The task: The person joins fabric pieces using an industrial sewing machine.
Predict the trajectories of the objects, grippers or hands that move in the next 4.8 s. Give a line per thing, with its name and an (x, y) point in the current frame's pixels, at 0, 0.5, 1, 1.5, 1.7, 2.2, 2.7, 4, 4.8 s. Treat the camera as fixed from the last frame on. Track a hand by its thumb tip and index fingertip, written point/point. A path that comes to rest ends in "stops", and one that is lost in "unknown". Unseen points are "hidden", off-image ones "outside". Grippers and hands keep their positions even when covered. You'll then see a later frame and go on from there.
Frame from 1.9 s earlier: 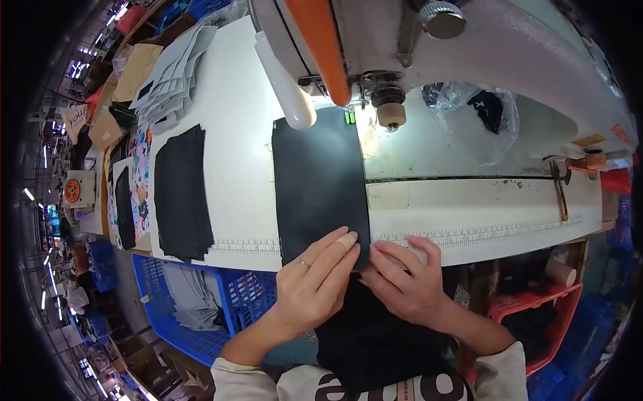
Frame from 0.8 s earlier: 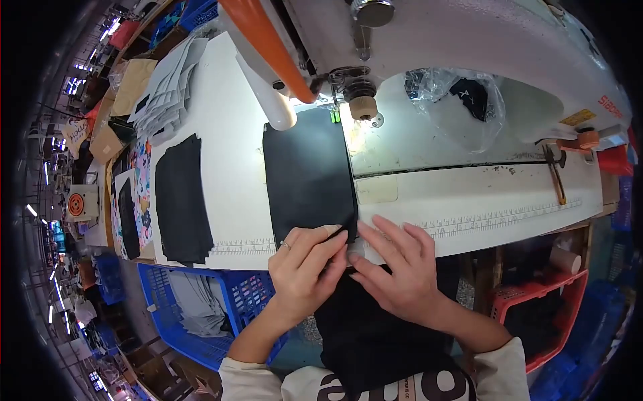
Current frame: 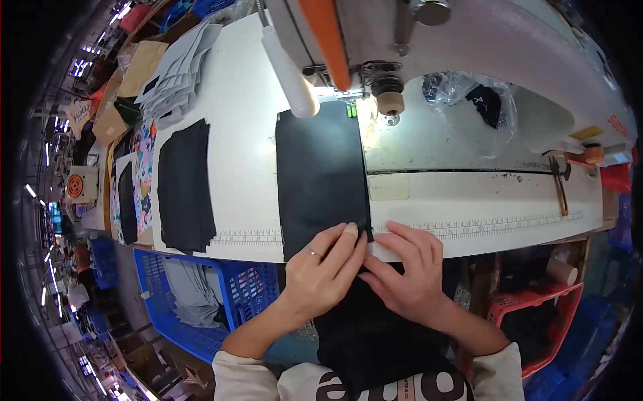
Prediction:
black rectangular fabric panel: (323, 180) (318, 182) (321, 180) (319, 188) (318, 188) (318, 186) (313, 181) (297, 112) (301, 115)
left hand: (346, 250)/(356, 234) (345, 256)/(354, 237) (344, 259)/(355, 240) (345, 264)/(353, 244) (344, 263)/(354, 244) (350, 261)/(354, 246) (346, 215)/(345, 175) (337, 143)/(333, 121) (332, 174)/(339, 152)
right hand: (365, 275)/(363, 256) (365, 274)/(364, 255) (369, 272)/(367, 257) (386, 258)/(375, 244) (381, 257)/(369, 243) (376, 259)/(367, 241) (374, 261)/(365, 242) (369, 175)/(354, 159) (375, 165)/(355, 149)

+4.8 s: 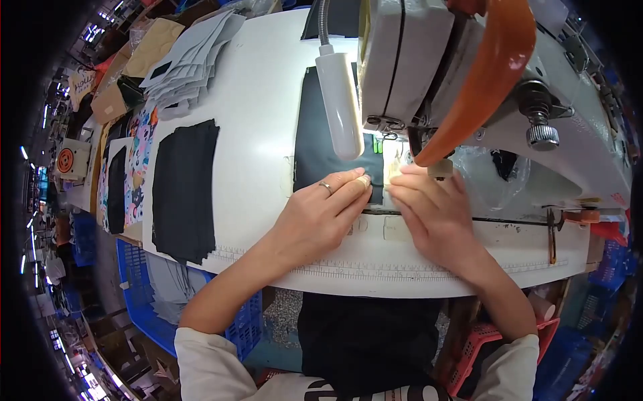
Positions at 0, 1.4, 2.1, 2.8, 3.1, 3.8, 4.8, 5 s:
black rectangular fabric panel: (332, 140) (329, 140) (330, 140) (321, 95) (322, 91) (299, 186) (286, 195) (286, 195)
left hand: (353, 207)/(366, 188) (357, 211)/(369, 193) (343, 210)/(366, 195) (343, 174)/(365, 152) (346, 161)/(364, 141) (371, 195)/(366, 167) (348, 361)/(362, 346) (341, 274)/(343, 267)
right hand: (397, 205)/(382, 188) (389, 222)/(379, 205) (386, 220)/(377, 198) (380, 202)/(381, 170) (381, 202)/(381, 172) unknown

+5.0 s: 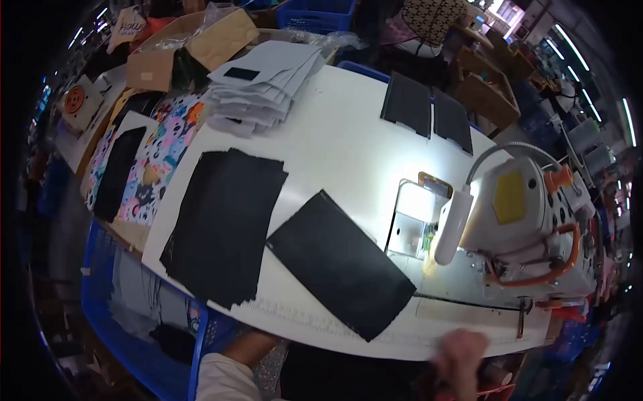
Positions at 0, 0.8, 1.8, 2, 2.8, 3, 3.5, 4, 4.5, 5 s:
metal bobbin case: hidden hidden hidden hidden hidden hidden (403, 364) (447, 340) (463, 321) (463, 316)
bobbin wound with gray thread: hidden hidden hidden hidden (591, 237) (591, 237) (591, 237) (591, 237) (591, 237) (550, 289)
left hand: (347, 328)/(346, 320) (288, 256)/(284, 254) (286, 260)/(284, 257) (287, 263)/(285, 261) (383, 385)/(389, 378) (390, 388)/(400, 381) (408, 384)/(414, 376) (447, 350)/(460, 342) (459, 329)/(467, 312) (461, 327)/(468, 310)
right hand: (504, 338)/(515, 324) (388, 354)/(404, 333) (388, 353)/(404, 331) (386, 355)/(404, 335) (396, 359)/(373, 358) (401, 361)/(378, 360) (413, 377)/(398, 364) (455, 347)/(448, 329) (585, 304)/(574, 297) (606, 246)/(606, 241)

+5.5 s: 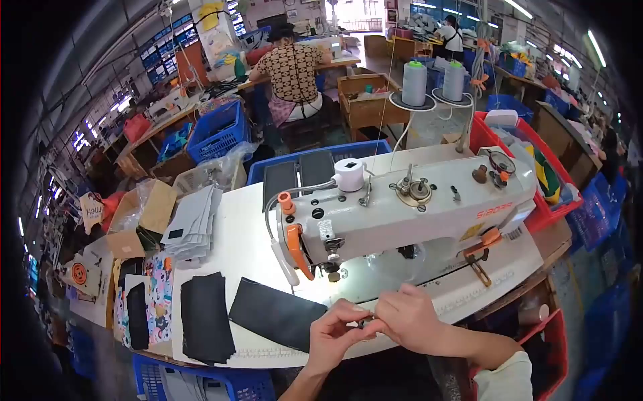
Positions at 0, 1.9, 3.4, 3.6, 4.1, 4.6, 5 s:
left hand: (366, 333)/(361, 316) (356, 330)/(357, 316) (411, 284)/(419, 274) (437, 284)/(446, 276) (370, 322)/(376, 319) stops
right hand: (362, 334)/(378, 321) (418, 200)/(404, 171) (460, 193)/(468, 190) (467, 207)/(483, 208) (418, 194)/(438, 209) (434, 149)/(447, 161) (422, 179)/(419, 173)

